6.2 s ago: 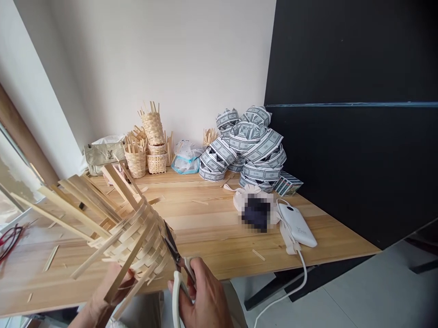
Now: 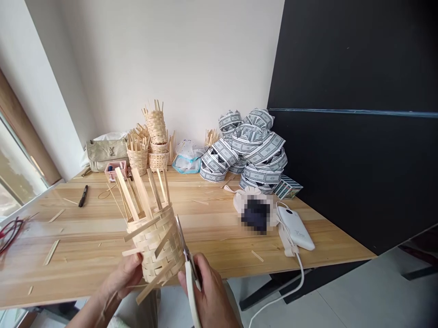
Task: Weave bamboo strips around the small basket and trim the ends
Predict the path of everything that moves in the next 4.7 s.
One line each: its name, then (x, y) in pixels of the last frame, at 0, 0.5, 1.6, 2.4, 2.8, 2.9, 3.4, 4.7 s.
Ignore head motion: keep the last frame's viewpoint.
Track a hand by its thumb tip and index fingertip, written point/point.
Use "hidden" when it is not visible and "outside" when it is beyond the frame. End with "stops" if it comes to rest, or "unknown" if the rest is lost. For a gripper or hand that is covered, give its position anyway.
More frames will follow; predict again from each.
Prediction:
small woven bamboo basket: (155, 240) (155, 237) (162, 246) (158, 235) (145, 220) (144, 219) (155, 234) (163, 250)
white-handled scissors: (188, 261) (188, 264) (193, 267) (192, 261) (195, 266) (191, 269) (192, 263) (192, 263)
left hand: (141, 251)/(159, 236) (155, 249)/(154, 224) (161, 259)/(161, 233) (145, 245)/(153, 224) (139, 233)/(142, 213) (139, 232)/(142, 212) (147, 248)/(152, 229) (156, 264)/(163, 235)
right hand: (182, 269)/(190, 279) (188, 271)/(190, 269) (190, 272)/(195, 286) (188, 267)/(193, 276) (191, 273)/(196, 279) (189, 277)/(194, 276) (188, 271)/(192, 277) (190, 272)/(194, 271)

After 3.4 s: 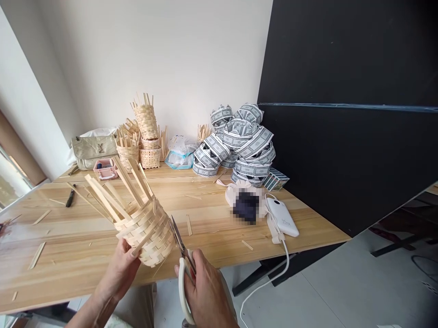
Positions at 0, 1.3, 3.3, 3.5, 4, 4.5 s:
small woven bamboo basket: (146, 231) (155, 245) (162, 245) (158, 251) (149, 232) (158, 245)
white-handled scissors: (184, 256) (185, 256) (197, 251) (195, 248) (187, 259) (186, 256)
left hand: (139, 245)/(144, 226) (148, 260)/(155, 231) (138, 258)/(159, 244) (135, 262)/(154, 253) (134, 248)/(148, 225) (144, 260)/(161, 242)
right hand: (181, 264)/(185, 269) (182, 265)/(186, 264) (189, 247)/(195, 263) (188, 247)/(193, 262) (182, 273)/(189, 273) (183, 267)/(188, 272)

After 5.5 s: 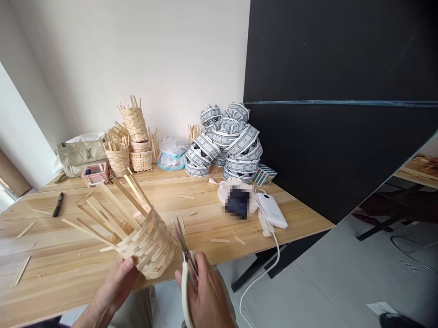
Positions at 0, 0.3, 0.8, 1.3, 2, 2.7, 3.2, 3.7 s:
small woven bamboo basket: (149, 242) (150, 246) (155, 252) (158, 252) (158, 252) (151, 240) (142, 226) (148, 236)
white-handled scissors: (186, 259) (177, 263) (180, 261) (182, 261) (184, 260) (183, 249) (179, 258) (179, 256)
left hand: (133, 254)/(147, 231) (138, 255)/(152, 233) (152, 267)/(162, 243) (156, 266)/(164, 243) (152, 262)/(158, 238) (133, 249)/(151, 228) (134, 230)/(140, 218) (139, 241)/(147, 223)
right hand: (180, 269)/(186, 272) (175, 276)/(180, 270) (176, 272)/(182, 276) (178, 268)/(182, 277) (181, 266)/(188, 278) (176, 256)/(182, 263) (176, 269)/(182, 265) (175, 267)/(182, 269)

